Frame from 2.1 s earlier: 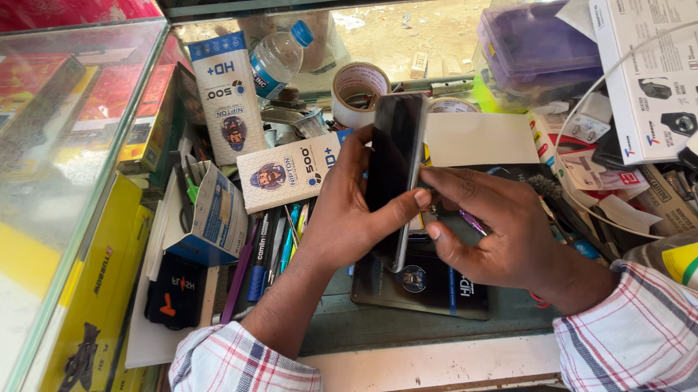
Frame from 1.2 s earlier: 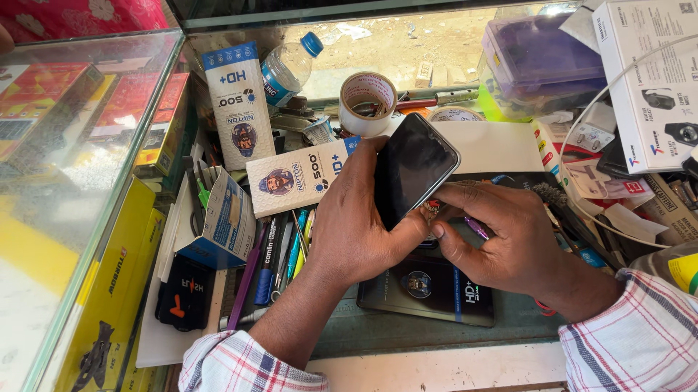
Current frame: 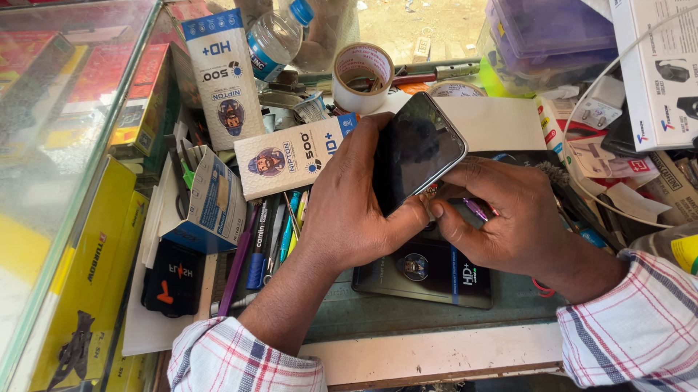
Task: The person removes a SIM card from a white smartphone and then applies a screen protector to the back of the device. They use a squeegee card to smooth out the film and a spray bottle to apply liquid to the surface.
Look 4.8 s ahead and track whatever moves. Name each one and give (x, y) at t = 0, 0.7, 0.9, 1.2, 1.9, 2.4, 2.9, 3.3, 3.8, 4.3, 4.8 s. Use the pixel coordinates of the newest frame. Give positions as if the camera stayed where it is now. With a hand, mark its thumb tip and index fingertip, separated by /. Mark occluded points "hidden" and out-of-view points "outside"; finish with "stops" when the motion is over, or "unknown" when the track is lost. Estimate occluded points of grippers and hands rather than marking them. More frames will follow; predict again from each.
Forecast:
white smartphone: (417, 152) (416, 149) (415, 150) (417, 149) (421, 162) (422, 163) (419, 166) (418, 169) (417, 166) (418, 166) (433, 153)
left hand: (418, 202)/(387, 117) (425, 197)/(380, 111) (424, 200)/(381, 111) (424, 201)/(381, 114) (427, 213)/(393, 127) (423, 212)/(394, 125) (419, 215)/(393, 127) (414, 218)/(395, 131) (418, 213)/(394, 131) (418, 215)/(391, 130) (423, 216)/(393, 123)
right hand: (437, 207)/(429, 170) (435, 204)/(431, 173) (437, 202)/(430, 173) (449, 180)/(442, 167) (477, 170)/(445, 151) (472, 174)/(446, 159) (471, 180)/(448, 177) (470, 186)/(446, 182) (465, 180)/(441, 180) (479, 168)/(446, 162) (476, 141)/(460, 145)

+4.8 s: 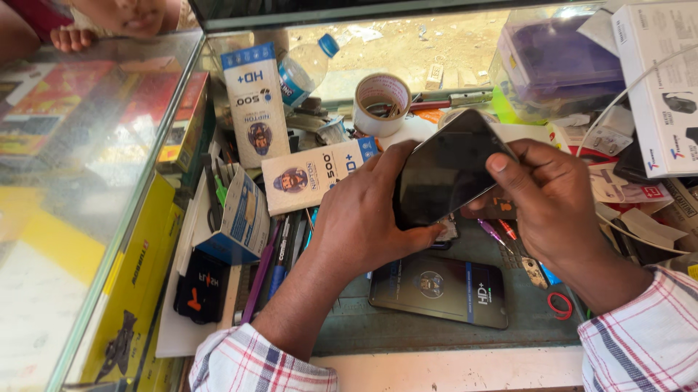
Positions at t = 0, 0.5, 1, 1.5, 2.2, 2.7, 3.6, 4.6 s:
white smartphone: (450, 171) (416, 191) (413, 194) (417, 201) (354, 139) (361, 148) (371, 150) (397, 152)
black HD+ screen protector: (438, 287) (438, 287) (438, 287) (438, 287) (438, 287) (438, 287) (439, 291) (449, 300)
left hand: (441, 232)/(412, 142) (418, 203)/(413, 179) (414, 193)/(435, 202) (422, 197)/(437, 205) (356, 146)/(377, 127) (362, 150)/(381, 129) (379, 159)/(386, 134) (409, 181)/(389, 138)
right hand: (493, 160)/(477, 163) (438, 224)/(466, 153) (455, 225)/(453, 179) (445, 228)/(448, 211) (454, 279)/(433, 275) (477, 279)/(461, 279) (463, 325)/(462, 263) (464, 316)/(452, 279)

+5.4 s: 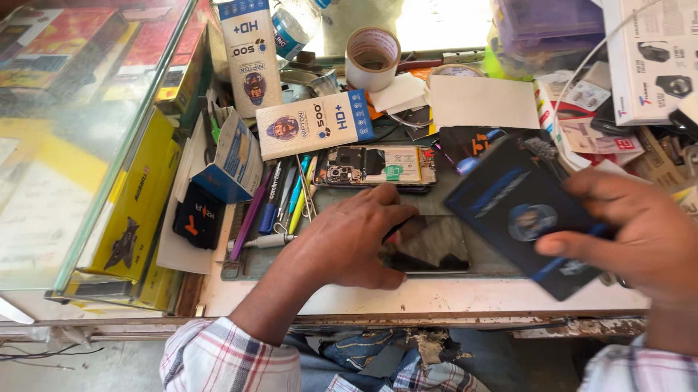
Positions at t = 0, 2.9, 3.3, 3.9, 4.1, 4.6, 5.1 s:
white smartphone: (410, 243) (399, 246) (399, 246) (412, 252) (419, 237) (430, 231) (441, 255)
right hand: (546, 249)/(553, 207) (496, 249)/(492, 243) (493, 248)/(489, 244) (432, 291)/(425, 227) (440, 259)/(437, 230) (463, 260)/(459, 246) (471, 246)/(477, 220)

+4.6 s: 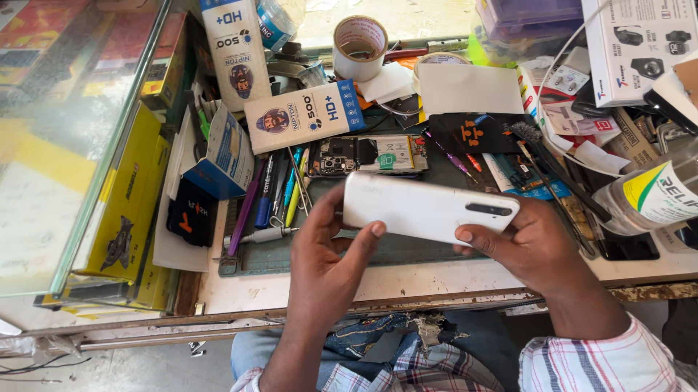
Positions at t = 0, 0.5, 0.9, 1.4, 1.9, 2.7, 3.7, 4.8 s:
white smartphone: (430, 210) (443, 231) (431, 231) (420, 236) (408, 218) (368, 223) (435, 322) (389, 307)
left hand: (384, 226)/(357, 180) (410, 251)/(411, 220) (420, 271)/(415, 238) (390, 230)/(393, 219) (412, 234)/(402, 221) (368, 214)/(365, 198) (425, 317)/(456, 283) (373, 275)/(383, 243)
right hand: (463, 236)/(458, 223) (471, 220)/(478, 193) (464, 222)/(471, 175) (497, 230)/(472, 192) (503, 224)/(475, 219) (491, 330)/(489, 311) outside/(665, 380) unknown

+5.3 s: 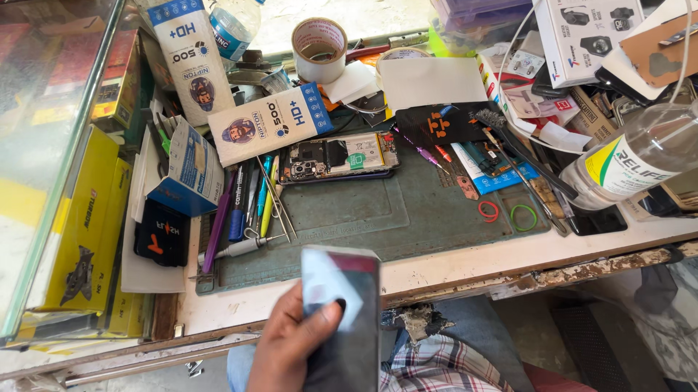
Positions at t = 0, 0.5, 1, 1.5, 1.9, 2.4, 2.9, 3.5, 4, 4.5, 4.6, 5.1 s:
white smartphone: (341, 324) (340, 233) (339, 232) (342, 232) (340, 230) (344, 231) (348, 230) (344, 223) stops
metal SIM ejector pin: hidden (481, 288) (402, 276) (397, 277) hidden hidden hidden hidden hidden hidden hidden hidden
left hand: (334, 308)/(346, 274) (345, 216)/(333, 185) (357, 221)/(330, 184) (365, 222)/(333, 187) (361, 219)/(329, 188) (370, 223)/(331, 185) (365, 223)/(326, 189) (359, 215)/(322, 186) (354, 213)/(318, 184) stops
right hand: (547, 330)/(541, 315) (486, 275)/(492, 253) (424, 280)/(417, 269) (409, 278)/(407, 267) (460, 246)/(458, 240) (540, 288)/(530, 270) (408, 272)/(409, 270) (406, 257)/(399, 252) (410, 249)/(403, 250) (409, 254)/(408, 252) (408, 255)/(408, 252) (412, 250)/(405, 244)

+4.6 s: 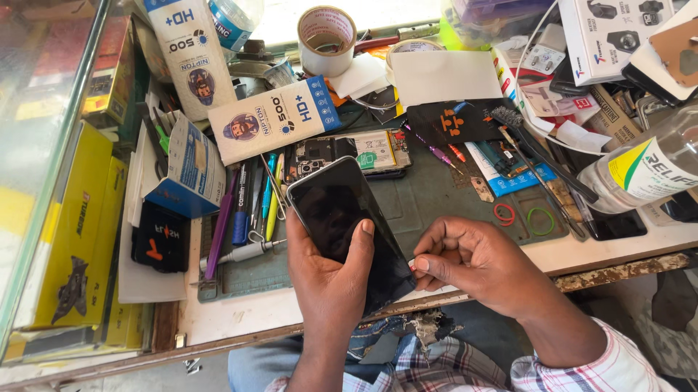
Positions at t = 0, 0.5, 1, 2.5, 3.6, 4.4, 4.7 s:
SIM tray with red SIM card: (413, 265) (414, 262) (415, 264) (427, 181) stops
left hand: (367, 220)/(327, 189) (364, 220)/(324, 188) (366, 221)/(329, 191) (359, 224)/(317, 190) (362, 224)/(322, 192) (361, 224)/(308, 186) (346, 222)/(306, 189)
right hand: (423, 263)/(422, 260) (427, 258)/(418, 251) (425, 263)/(411, 257) (438, 172)/(436, 176) (438, 185)/(433, 177) (430, 241)/(422, 213) (396, 309)/(404, 270)

